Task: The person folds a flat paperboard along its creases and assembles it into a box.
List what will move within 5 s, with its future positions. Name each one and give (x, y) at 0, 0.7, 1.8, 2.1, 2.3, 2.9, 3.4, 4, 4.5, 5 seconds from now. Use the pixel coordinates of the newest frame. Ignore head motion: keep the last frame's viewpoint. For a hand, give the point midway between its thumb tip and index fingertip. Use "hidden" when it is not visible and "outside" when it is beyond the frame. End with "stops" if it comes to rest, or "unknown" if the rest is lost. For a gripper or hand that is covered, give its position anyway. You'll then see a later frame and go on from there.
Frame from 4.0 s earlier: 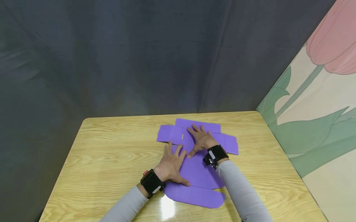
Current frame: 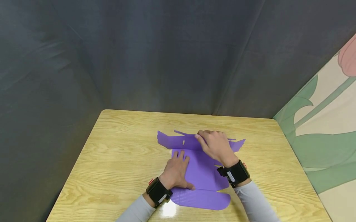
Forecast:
left hand: (195, 174) (194, 173) (189, 165) (179, 151) (182, 148) (184, 147) (186, 147) (188, 147) (181, 148) (178, 148)
right hand: (203, 139) (200, 140) (195, 148) (195, 147) stops

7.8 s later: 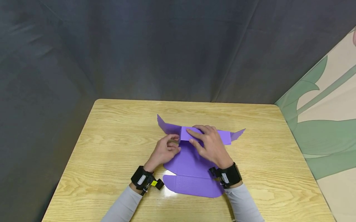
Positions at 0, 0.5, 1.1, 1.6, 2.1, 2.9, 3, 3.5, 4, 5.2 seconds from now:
left hand: (184, 143) (183, 142) (182, 142) (172, 132) (163, 125) (166, 133) (166, 134) (171, 137) (176, 142) (187, 145)

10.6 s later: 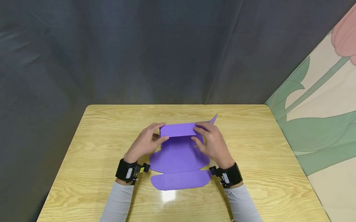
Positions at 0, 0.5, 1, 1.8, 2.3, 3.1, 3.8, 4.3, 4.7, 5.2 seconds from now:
right hand: (197, 134) (200, 133) (200, 134) (201, 137) stops

